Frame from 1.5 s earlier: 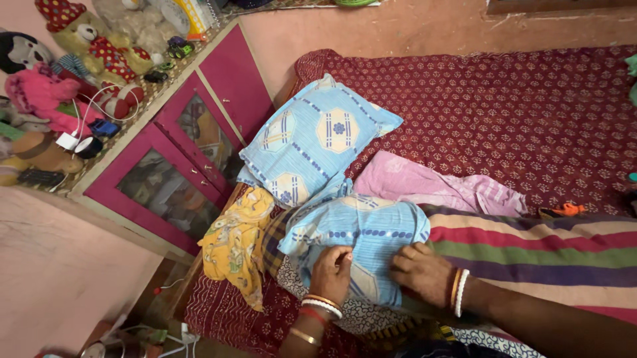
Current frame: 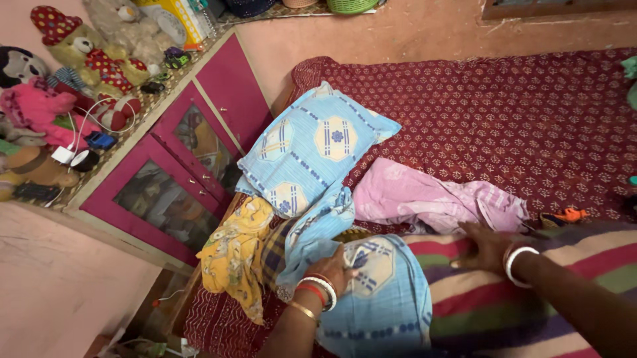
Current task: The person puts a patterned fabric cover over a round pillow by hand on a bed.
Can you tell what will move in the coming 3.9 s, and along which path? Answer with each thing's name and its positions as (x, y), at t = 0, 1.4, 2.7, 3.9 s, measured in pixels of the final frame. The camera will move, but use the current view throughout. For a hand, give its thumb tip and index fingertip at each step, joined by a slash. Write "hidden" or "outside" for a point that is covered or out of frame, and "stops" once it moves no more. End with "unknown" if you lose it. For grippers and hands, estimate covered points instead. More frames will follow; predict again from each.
light blue patterned pillow cover: (368, 286) (388, 275) (356, 262) (384, 265)
striped round bolster pillow: (518, 293) (545, 300) (509, 311) (536, 311)
left hand: (358, 274)/(337, 243) (355, 257)/(352, 236) (352, 294)/(343, 263) (358, 230)/(340, 221)
right hand: (459, 267)/(465, 223) (546, 265)/(547, 255) (411, 269)/(403, 239) (466, 263)/(446, 243)

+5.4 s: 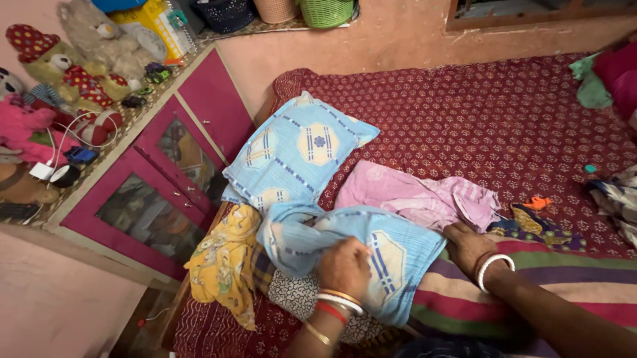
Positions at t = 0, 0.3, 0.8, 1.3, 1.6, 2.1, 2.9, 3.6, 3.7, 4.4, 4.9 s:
light blue patterned pillow cover: (370, 251) (364, 253) (362, 256) (368, 255) (379, 259) (367, 264) (360, 264) (364, 255) (362, 254) (365, 253) (362, 267)
striped round bolster pillow: (518, 293) (518, 288) (521, 287) (530, 286) (534, 284) (519, 288) (501, 285) (512, 273) (510, 271) (504, 267) (497, 273)
left hand: (367, 251)/(360, 254) (370, 256)/(364, 260) (353, 244)/(348, 232) (355, 238)/(350, 230) (361, 247)/(355, 232) (350, 275)/(342, 250) (349, 278)/(337, 259) (352, 246)/(340, 238) (352, 247)/(339, 239) (352, 250)/(339, 240) (341, 264)/(323, 253)
right hand: (449, 242)/(446, 235) (436, 240)/(433, 229) (416, 281)/(399, 267) (434, 287)/(413, 276) (468, 292)/(450, 280) (417, 214)/(430, 219) (444, 223)/(454, 224) (408, 270)/(425, 273) (410, 268)/(426, 271) (451, 255)/(448, 246) (481, 226)/(492, 212)

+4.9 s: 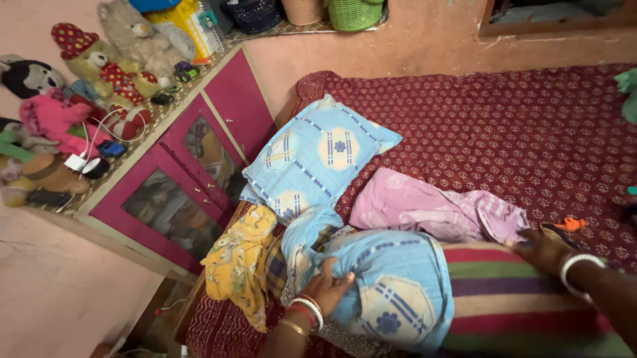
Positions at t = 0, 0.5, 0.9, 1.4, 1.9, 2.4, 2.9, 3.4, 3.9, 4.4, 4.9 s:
light blue patterned pillow cover: (376, 280) (380, 288) (388, 277) (378, 252) (360, 275) (362, 287) (379, 288) (379, 290) (379, 287) (388, 292) (386, 286)
striped round bolster pillow: (523, 298) (525, 318) (539, 299) (536, 291) (520, 288) (510, 289) (518, 292) (529, 297) stops
left hand: (355, 276)/(337, 262) (361, 284)/(345, 259) (362, 247)/(345, 231) (346, 265)/(351, 249) (330, 316)/(334, 297) (332, 337)/(334, 326) (369, 270)/(358, 264) (373, 267)/(353, 249) (344, 253)/(343, 252) (371, 252)/(373, 248) (363, 261)/(355, 253)
right hand: (506, 245)/(518, 230) (501, 296)/(502, 296) (539, 262)/(570, 252) (535, 335)/(542, 320) (447, 233)/(460, 235) (396, 271)/(408, 262) (422, 271)/(423, 268) (420, 276)/(417, 276) (428, 275)/(422, 275) (428, 275)/(425, 278) (445, 264)/(446, 269)

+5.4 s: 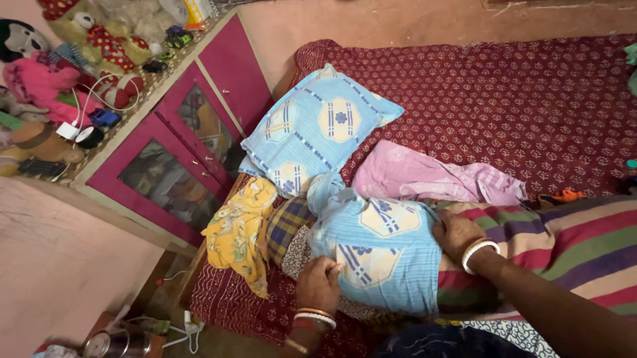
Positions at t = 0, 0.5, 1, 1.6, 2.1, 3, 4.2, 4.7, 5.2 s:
light blue patterned pillow cover: (376, 247) (375, 248) (374, 244) (392, 249) (386, 262) (383, 251) (389, 250) (385, 247) (379, 249)
left hand: (339, 267)/(334, 273) (368, 278)/(361, 283) (346, 241)/(344, 243) (353, 241)/(341, 208) (344, 283)/(334, 234) (340, 246)/(324, 224) (332, 272)/(328, 276) (370, 287)/(363, 290) (346, 243)/(338, 247)
right hand: (433, 225)/(440, 220) (437, 222)/(444, 223) (411, 250)/(437, 233) (465, 257)/(477, 247) (403, 190)/(407, 193) (447, 228)/(457, 226) (469, 255)/(481, 254) (455, 245)/(465, 240) (422, 233)/(418, 219)

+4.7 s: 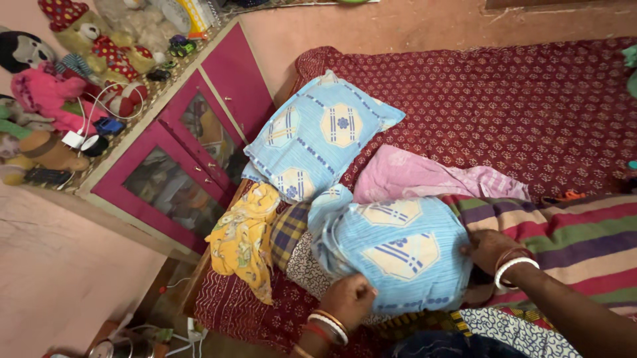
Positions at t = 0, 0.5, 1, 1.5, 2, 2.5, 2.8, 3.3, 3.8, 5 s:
light blue patterned pillow cover: (390, 251) (385, 252) (381, 254) (393, 255) (374, 255) (383, 232) (399, 210) (395, 222) (413, 217) (386, 245)
striped round bolster pillow: (538, 251) (538, 251) (533, 244) (539, 248) (529, 247) (532, 245) (541, 247) (540, 250) (557, 256) (536, 252)
left hand: (377, 290)/(370, 293) (352, 247)/(344, 251) (345, 246)/(339, 248) (391, 254)/(389, 255) (350, 304)/(343, 302) (353, 273)/(339, 259) (358, 239)/(354, 239) (364, 275)/(367, 278) (361, 237)/(363, 234) (367, 240)/(348, 231)
right hand: (460, 248)/(470, 242) (427, 235)/(422, 222) (390, 245)/(372, 228) (398, 250)/(378, 218) (386, 290)/(376, 237) (401, 225)/(408, 200) (423, 199)/(433, 182) (416, 201)/(421, 186) (446, 198)/(439, 184) (389, 240)/(396, 219)

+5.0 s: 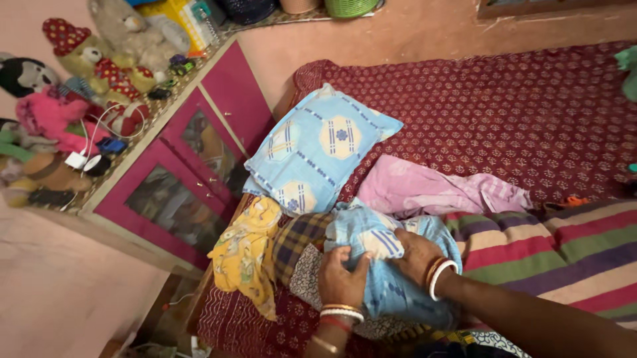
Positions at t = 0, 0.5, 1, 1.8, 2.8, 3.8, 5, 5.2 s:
light blue patterned pillow cover: (386, 264) (391, 265) (398, 290) (404, 286) (401, 276) (410, 270) (380, 252) (377, 257)
striped round bolster pillow: (538, 266) (530, 269) (534, 276) (525, 274) (534, 273) (539, 268) (529, 260) (532, 260)
left hand: (367, 258)/(347, 250) (381, 267)/(377, 272) (344, 270)/(332, 263) (351, 252)/(346, 258) (373, 270)/(365, 277) (333, 243)/(336, 262) (368, 277)/(367, 279) (408, 294)/(407, 299)
right hand: (390, 258)/(396, 236) (393, 277)/(395, 244) (383, 264)/(391, 268) (365, 244)/(362, 243) (400, 253)/(376, 245) (468, 261)/(459, 254) (414, 226)/(407, 213) (414, 227)/(407, 216)

